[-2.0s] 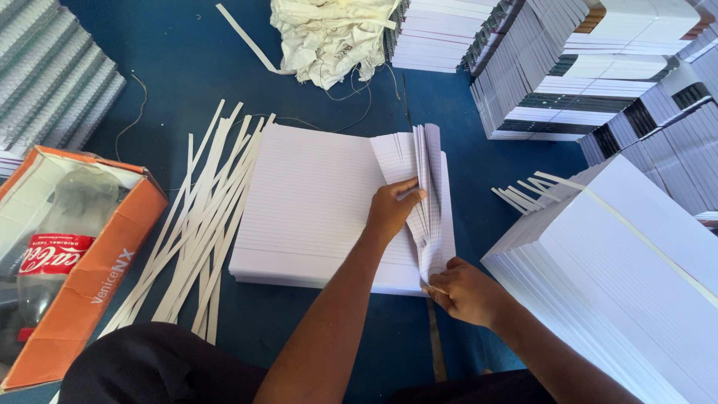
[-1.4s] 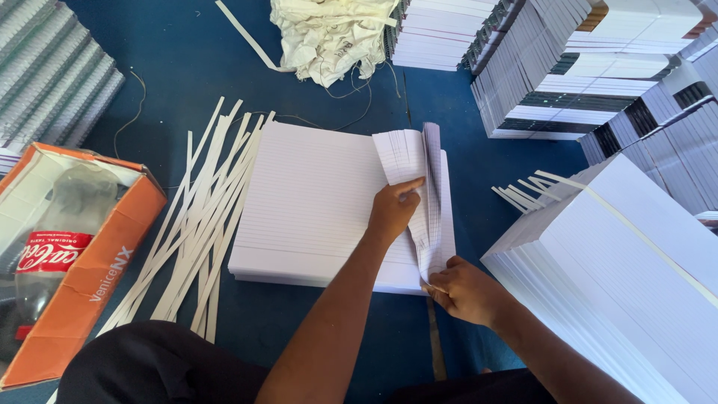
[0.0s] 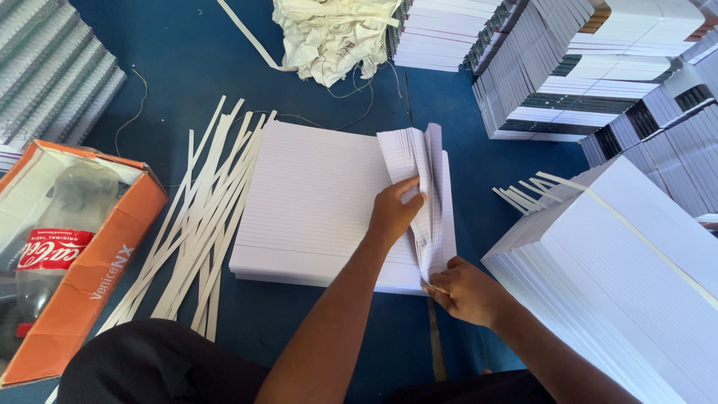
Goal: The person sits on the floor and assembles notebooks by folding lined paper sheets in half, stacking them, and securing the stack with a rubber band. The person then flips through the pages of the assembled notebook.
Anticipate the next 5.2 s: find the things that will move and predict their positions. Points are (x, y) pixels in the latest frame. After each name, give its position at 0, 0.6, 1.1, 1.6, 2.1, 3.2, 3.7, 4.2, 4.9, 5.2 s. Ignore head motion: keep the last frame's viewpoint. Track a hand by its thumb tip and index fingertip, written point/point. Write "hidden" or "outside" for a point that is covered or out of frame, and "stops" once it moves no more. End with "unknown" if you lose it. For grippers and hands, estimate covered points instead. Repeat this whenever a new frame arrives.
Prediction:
left hand: (424, 196)/(419, 176) (432, 192)/(424, 182) (432, 196)/(424, 181) (427, 197)/(424, 182) (423, 197)/(421, 166) (419, 188)/(422, 177) (439, 189)/(418, 179) (433, 188)/(419, 178) (424, 198)/(416, 180) (419, 199)/(408, 156)

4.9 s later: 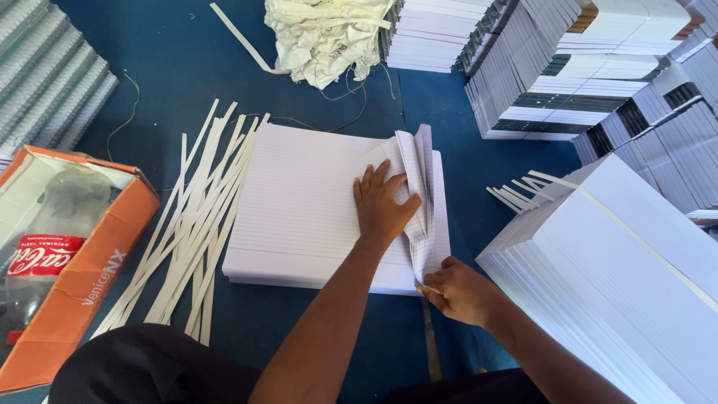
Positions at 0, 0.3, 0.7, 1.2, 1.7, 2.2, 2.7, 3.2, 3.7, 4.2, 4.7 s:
left hand: (416, 199)/(408, 181) (411, 199)/(399, 158) (415, 196)/(413, 179) (429, 194)/(412, 180) (424, 194)/(411, 180) (413, 199)/(404, 169) (428, 194)/(416, 184) (429, 197)/(415, 183) (418, 199)/(410, 178) (421, 192)/(415, 181) (420, 202)/(414, 182)

